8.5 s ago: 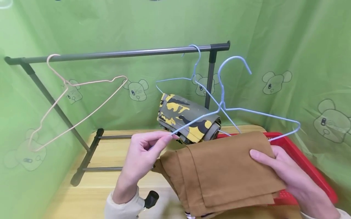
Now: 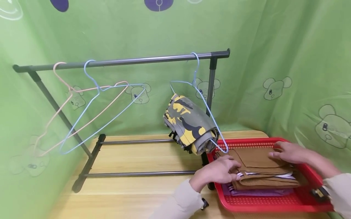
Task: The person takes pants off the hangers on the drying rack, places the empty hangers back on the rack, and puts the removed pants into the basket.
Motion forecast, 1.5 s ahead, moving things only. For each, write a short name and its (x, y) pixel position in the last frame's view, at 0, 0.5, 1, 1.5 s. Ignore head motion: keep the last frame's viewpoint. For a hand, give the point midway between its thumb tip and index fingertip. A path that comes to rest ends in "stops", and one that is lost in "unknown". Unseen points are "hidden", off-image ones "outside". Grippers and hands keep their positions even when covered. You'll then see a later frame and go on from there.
left hand: (248, 171) (248, 176) (240, 172) (216, 121)
right hand: (279, 148) (271, 139) (252, 155) (248, 162)

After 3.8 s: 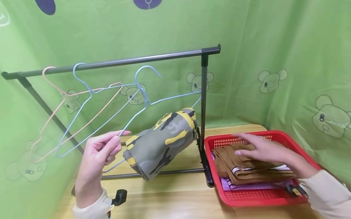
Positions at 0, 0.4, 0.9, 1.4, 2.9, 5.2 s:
camouflage folded pants: (162, 143) (161, 152) (172, 162) (178, 162) (191, 161) hidden
blue wire hanger: (148, 106) (148, 115) (158, 119) (167, 114) (178, 116) (165, 116)
left hand: (135, 135) (130, 142) (137, 143) (145, 137) (158, 140) (151, 136)
right hand: (240, 143) (222, 138) (219, 139) (215, 144) (222, 140) unknown

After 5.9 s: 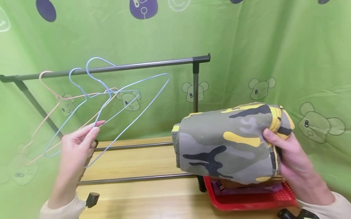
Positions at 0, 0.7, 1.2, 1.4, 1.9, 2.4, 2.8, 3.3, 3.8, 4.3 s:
camouflage folded pants: (230, 145) (238, 144) (240, 144) (240, 144) (236, 144) (233, 143) (231, 140) (241, 139) (252, 141) (257, 145)
blue wire hanger: (111, 96) (128, 94) (124, 95) stops
left hand: (114, 125) (132, 121) (130, 122) (141, 126) (196, 138) (202, 133) (203, 133) (214, 129) (226, 126) (235, 132)
right hand: (270, 124) (276, 125) (276, 125) (275, 125) (274, 125) (268, 128) (267, 132) (277, 125) (285, 136) (287, 134)

